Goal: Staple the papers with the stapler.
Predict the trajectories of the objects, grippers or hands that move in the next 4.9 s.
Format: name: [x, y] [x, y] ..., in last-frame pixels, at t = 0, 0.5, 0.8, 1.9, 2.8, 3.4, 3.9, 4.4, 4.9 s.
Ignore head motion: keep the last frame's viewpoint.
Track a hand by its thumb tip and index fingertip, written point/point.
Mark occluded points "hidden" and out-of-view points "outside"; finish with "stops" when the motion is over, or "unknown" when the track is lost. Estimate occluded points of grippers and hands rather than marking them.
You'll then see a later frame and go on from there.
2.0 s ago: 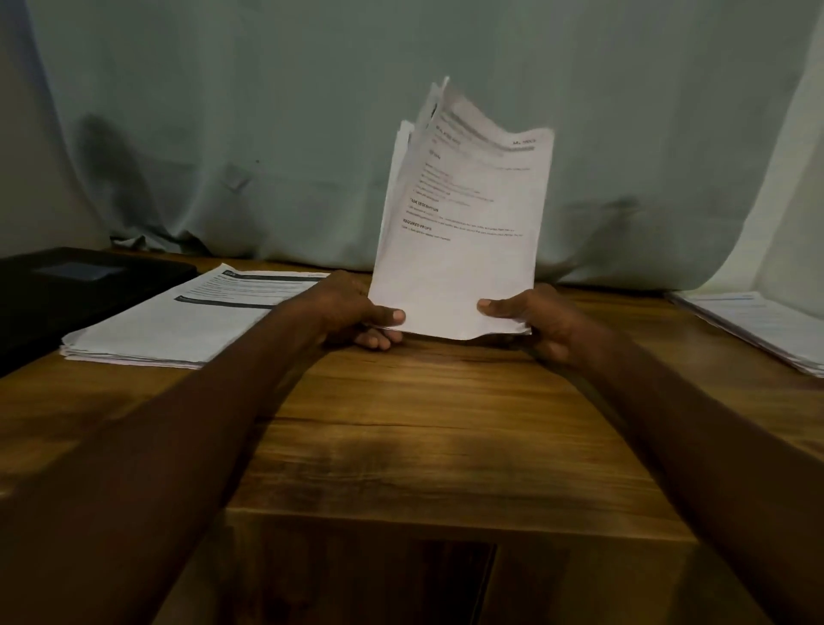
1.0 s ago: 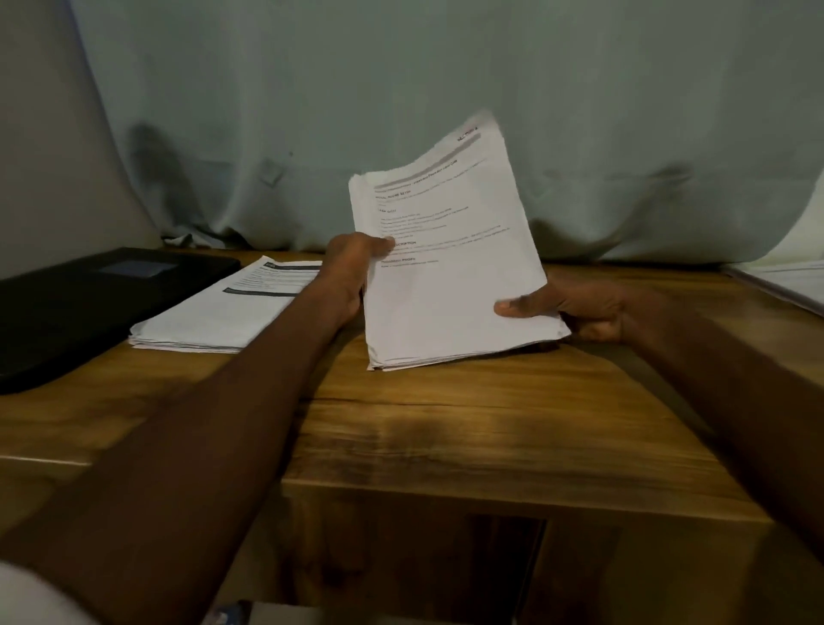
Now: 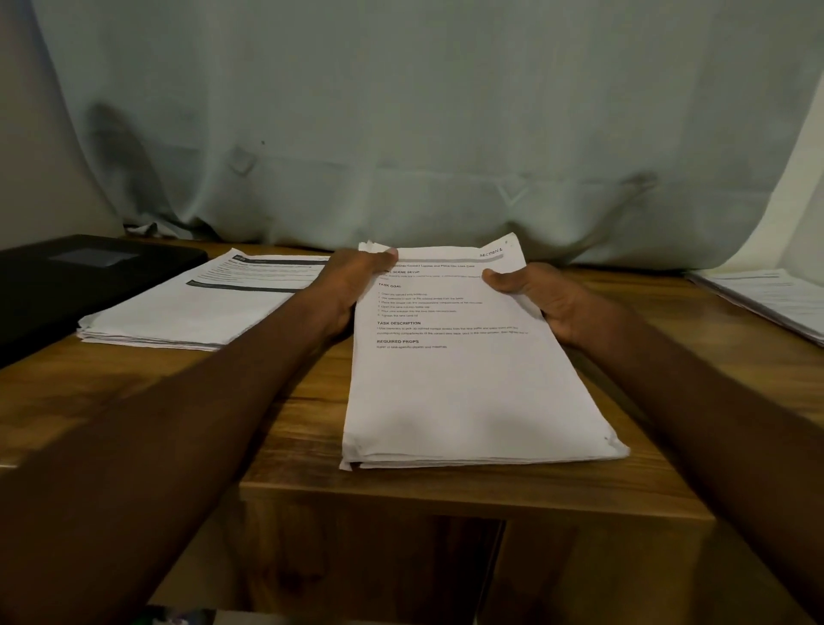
stack of printed white papers: [461, 343] [447, 337] [445, 342] [468, 393] [470, 395] [465, 392] [471, 396] [475, 401] [477, 400]
small blue and silver stapler: hidden [562, 308] [567, 307] [467, 273] [475, 266] [485, 253] [490, 268] [483, 278] [481, 273]
left hand: [400, 264]/[398, 271] [404, 277]/[402, 273] [404, 281]/[404, 277] [449, 301]/[458, 293] [449, 288]/[445, 286] [444, 293]/[436, 292] [452, 295]/[447, 293] [457, 294]/[450, 293] [466, 290]/[452, 291]
right hand: [484, 282]/[474, 276] [554, 224]/[545, 261] [545, 311]/[574, 316] [455, 278]/[450, 275] [455, 281]/[448, 256] [462, 261]/[465, 242] [476, 287]/[473, 259] [459, 298]/[458, 265] [457, 291]/[456, 266]

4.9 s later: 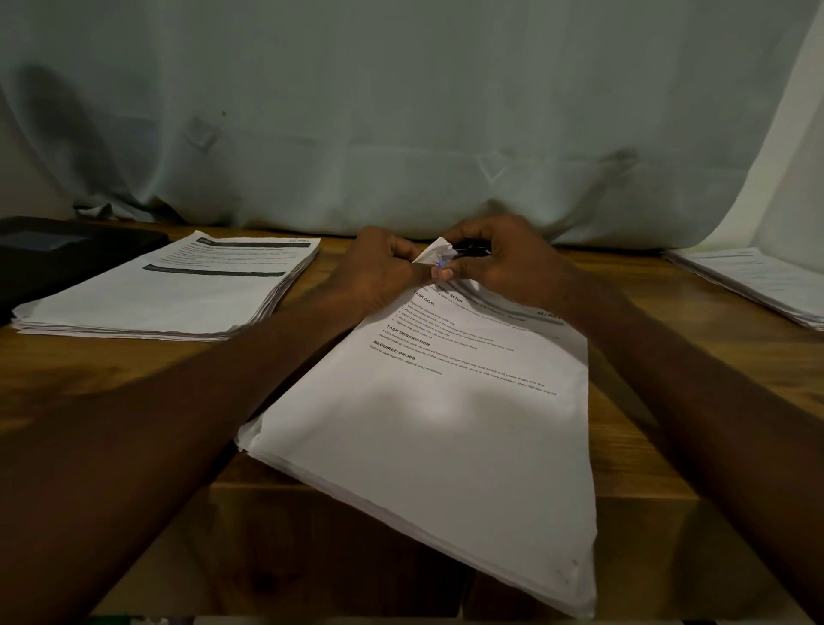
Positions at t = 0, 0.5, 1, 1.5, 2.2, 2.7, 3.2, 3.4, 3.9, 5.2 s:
stack of printed white papers: [460, 384] [456, 382] [449, 376] [424, 357] [426, 346] [430, 304] [460, 236] [433, 168] [465, 174] [323, 248]
small blue and silver stapler: [462, 251] [466, 246] [459, 239] [511, 255] [526, 279] [531, 283] [536, 286] stops
left hand: [447, 270]/[433, 272] [439, 267]/[432, 268] [429, 271]/[420, 270] [395, 241]/[388, 249] [373, 226]/[370, 237] [346, 204]/[340, 210] [411, 250]/[410, 237] [393, 198]/[381, 172] [381, 270]/[374, 252] [177, 223]/[176, 206]
right hand: [438, 271]/[437, 245] [443, 261]/[440, 245] [435, 244]/[430, 238] [488, 258]/[499, 265] [530, 297]/[541, 303] [509, 173]/[471, 213] [498, 207]/[489, 205] [478, 221]/[485, 205] [487, 231]/[496, 206] [349, 248]/[351, 238]

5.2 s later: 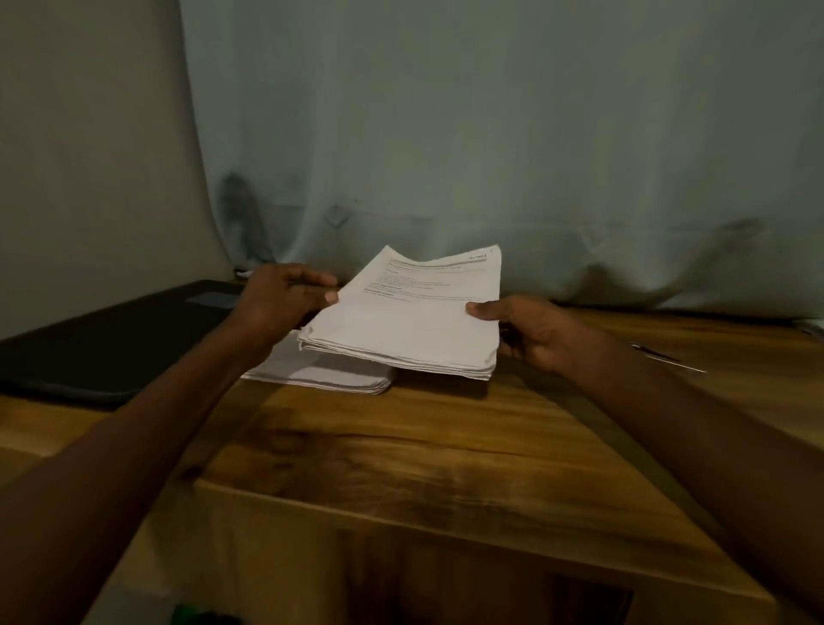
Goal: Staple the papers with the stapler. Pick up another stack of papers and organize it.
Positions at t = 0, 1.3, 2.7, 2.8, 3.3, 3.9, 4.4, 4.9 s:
stack of printed white papers: [422, 307] [340, 334] [323, 332] stops
left hand: [334, 295]/[335, 282] [281, 325]/[275, 307] [384, 317]/[388, 295] [452, 327]/[455, 292] outside outside outside outside
right hand: [465, 316]/[465, 306] [378, 320]/[379, 333] [455, 323]/[444, 296] [517, 333]/[506, 304] outside outside outside outside

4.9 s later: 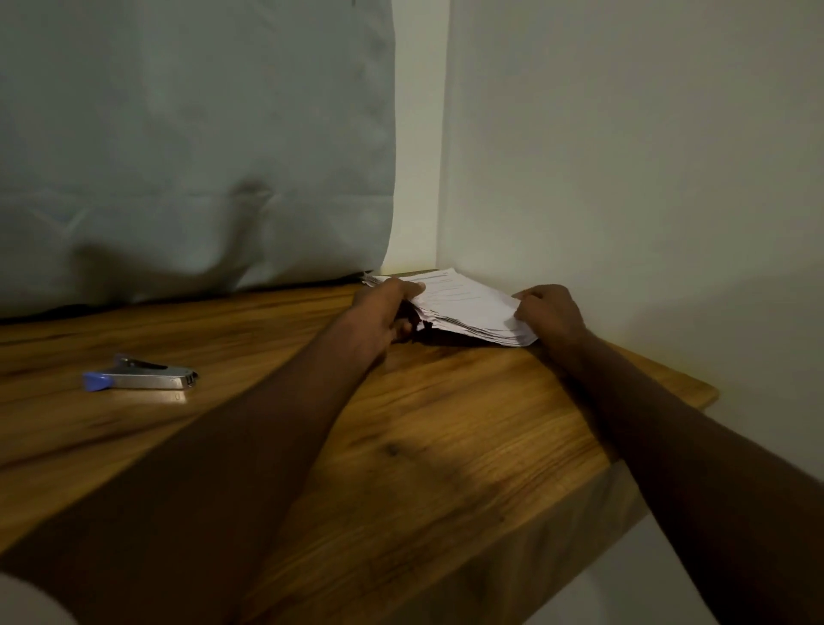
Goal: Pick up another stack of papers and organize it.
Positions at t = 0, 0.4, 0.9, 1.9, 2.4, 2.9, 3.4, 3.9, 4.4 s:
stack of printed white papers: [463, 307] [449, 296] [256, 238] outside outside outside outside outside outside
left hand: [424, 292]/[415, 295] [424, 312]/[433, 284] [258, 315]/[256, 270] outside outside outside outside outside outside
right hand: [522, 312]/[512, 313] [534, 316]/[527, 288] [419, 267]/[422, 274] outside outside outside outside outside outside

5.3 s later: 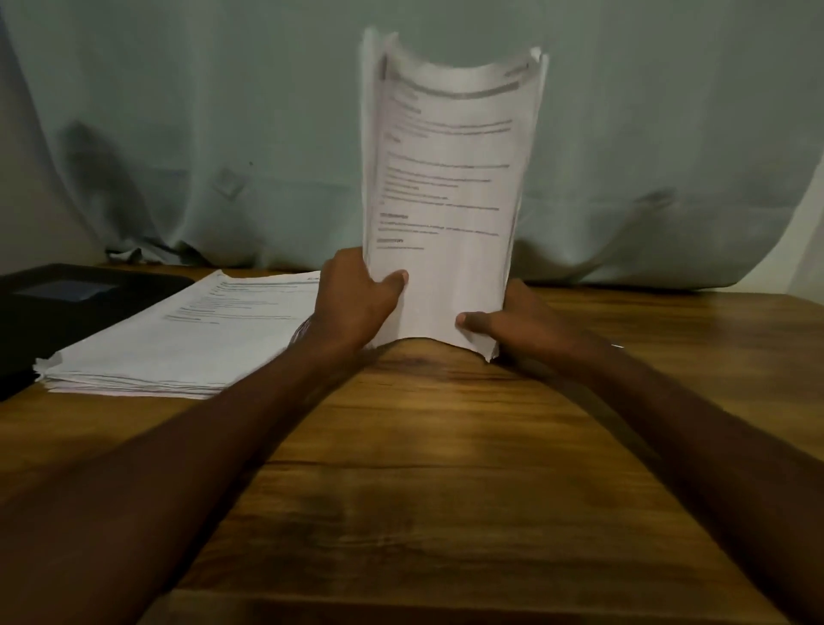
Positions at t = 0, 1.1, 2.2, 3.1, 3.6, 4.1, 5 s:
stack of printed white papers: [444, 204] [453, 179] [458, 298] [434, 349] [449, 379] [451, 382] [451, 386]
left hand: [404, 266]/[384, 245] [409, 276]/[377, 253] [398, 316]/[412, 302] [334, 243]/[351, 255] [362, 258]/[383, 256] [364, 258]/[383, 261] [355, 269]/[374, 258]
right hand: [458, 313]/[470, 279] [464, 304]/[473, 266] [501, 280]/[489, 262] [470, 305]/[447, 298] [496, 274]/[483, 284] [490, 278]/[479, 269] [486, 284]/[481, 281]

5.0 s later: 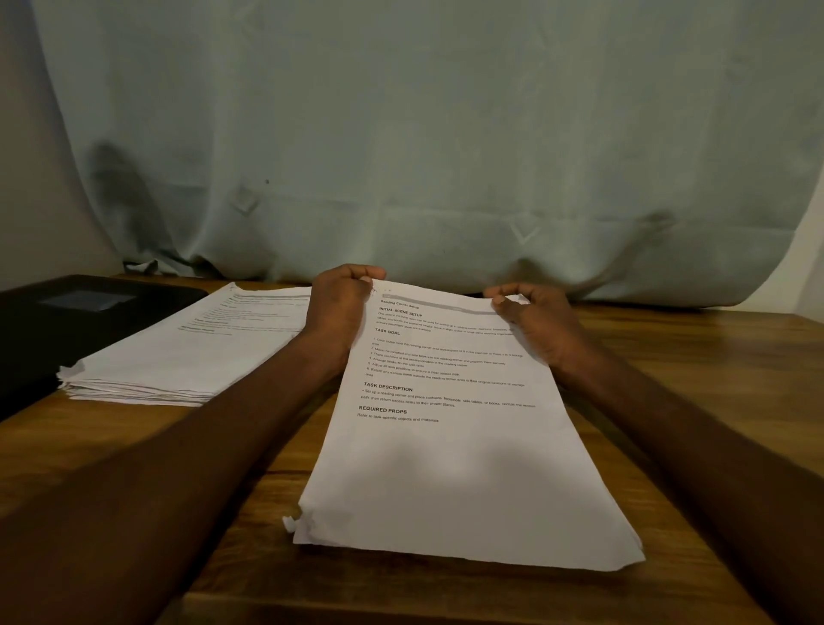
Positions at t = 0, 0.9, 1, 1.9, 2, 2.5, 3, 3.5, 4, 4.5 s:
stack of printed white papers: [457, 399] [450, 400] [450, 400] [465, 364] [461, 352] [451, 332] [446, 325] [453, 342] [453, 359] [464, 399]
left hand: [365, 284]/[383, 274] [360, 282]/[381, 277] [362, 284]/[382, 278] [419, 325]/[427, 316] [415, 316]/[419, 308] [402, 303]/[407, 289] [391, 297]/[396, 285] [400, 313]/[407, 303] [353, 268]/[354, 286] [380, 285]/[379, 294]
right hand: [492, 300]/[487, 297] [486, 311]/[485, 306] [485, 308]/[484, 303] [524, 271]/[525, 265] [518, 268]/[502, 280] [506, 276]/[484, 291] [507, 273]/[482, 294] [496, 299]/[482, 305] [488, 310]/[471, 312] [492, 304]/[477, 314]

